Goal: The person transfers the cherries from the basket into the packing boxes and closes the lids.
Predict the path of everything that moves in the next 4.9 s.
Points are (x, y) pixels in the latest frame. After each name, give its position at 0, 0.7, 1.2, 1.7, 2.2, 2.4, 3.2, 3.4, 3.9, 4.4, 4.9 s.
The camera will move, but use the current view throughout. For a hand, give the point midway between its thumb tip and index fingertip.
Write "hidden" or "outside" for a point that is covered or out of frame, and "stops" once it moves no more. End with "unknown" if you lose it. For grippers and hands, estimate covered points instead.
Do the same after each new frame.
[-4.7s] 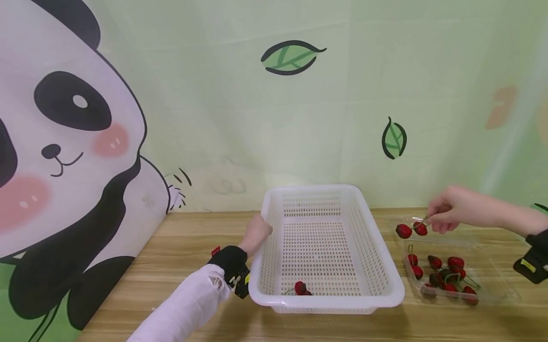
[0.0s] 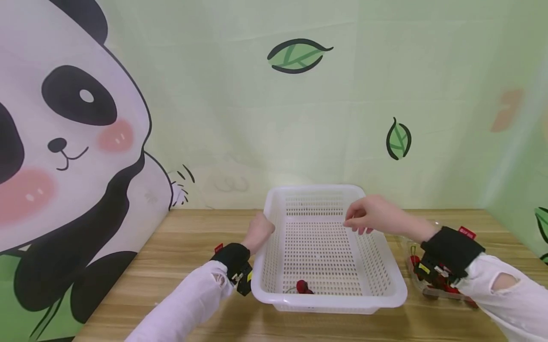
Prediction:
pair of red cherries: (304, 288) (304, 288) (304, 288) (304, 288) (304, 288) (305, 291) (312, 290) (312, 290) (316, 289) (322, 281) (332, 270)
right hand: (337, 222) (300, 240) (293, 264) (290, 279) (289, 288) (290, 289) (291, 285) (292, 284) (292, 279) (298, 266) (307, 255)

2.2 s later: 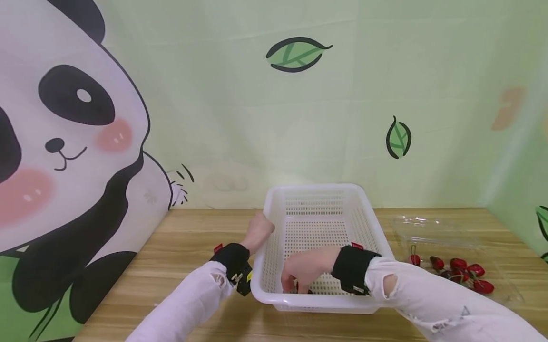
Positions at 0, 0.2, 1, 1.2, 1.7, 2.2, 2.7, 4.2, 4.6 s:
pair of red cherries: (304, 290) (305, 291) (312, 289) (311, 290) (315, 288) (322, 281) (331, 270) (374, 238) (394, 233)
right hand: (289, 288) (289, 289) (291, 285) (291, 284) (292, 279) (297, 266) (307, 254) (348, 221) (365, 216)

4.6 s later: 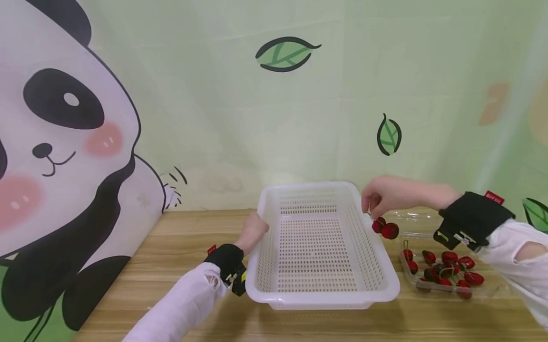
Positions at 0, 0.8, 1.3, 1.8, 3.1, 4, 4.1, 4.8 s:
white plastic basket: (317, 248) (317, 248) (317, 248) (317, 248) (317, 248) (317, 248) (316, 248) (302, 248)
pair of red cherries: (385, 228) (418, 240) (422, 251) (424, 255) (423, 257) hidden hidden hidden
right hand: (358, 212) (387, 222) (394, 231) (397, 235) (390, 227) (351, 232) (350, 229) (339, 232)

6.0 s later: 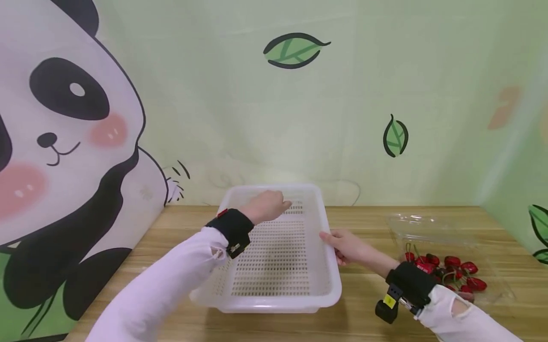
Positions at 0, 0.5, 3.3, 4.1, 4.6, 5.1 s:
white plastic basket: (270, 250) (260, 252) (204, 250) (192, 249) stops
clear plastic clamshell box: (448, 268) (448, 268) (404, 267) (349, 264) stops
left hand: (281, 206) (311, 215) (265, 220) (253, 220) (257, 203) (315, 210)
right hand: (312, 235) (307, 239) (423, 258) (371, 253) stops

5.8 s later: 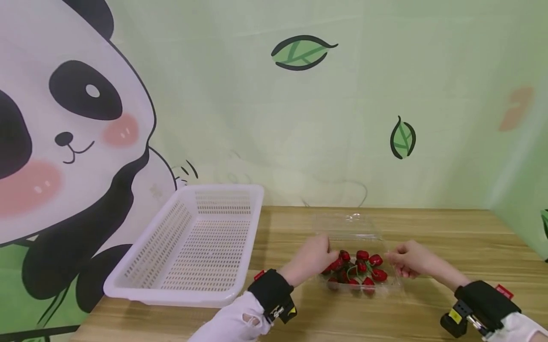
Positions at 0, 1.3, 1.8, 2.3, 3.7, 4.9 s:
clear plastic clamshell box: (354, 264) (348, 263) (346, 262) (346, 263) (347, 263) (342, 259)
left hand: (325, 247) (309, 265) (307, 263) (307, 260) (300, 252) (300, 262)
right hand: (376, 254) (366, 228) (364, 220) (371, 211) (375, 245) (367, 247)

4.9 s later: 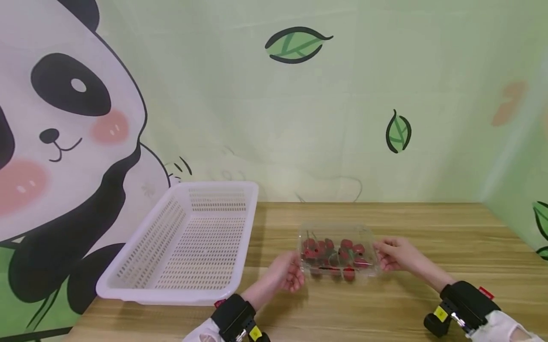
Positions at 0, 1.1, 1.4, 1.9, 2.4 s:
right hand: (363, 242) (362, 241) (366, 247) (370, 261) (367, 264)

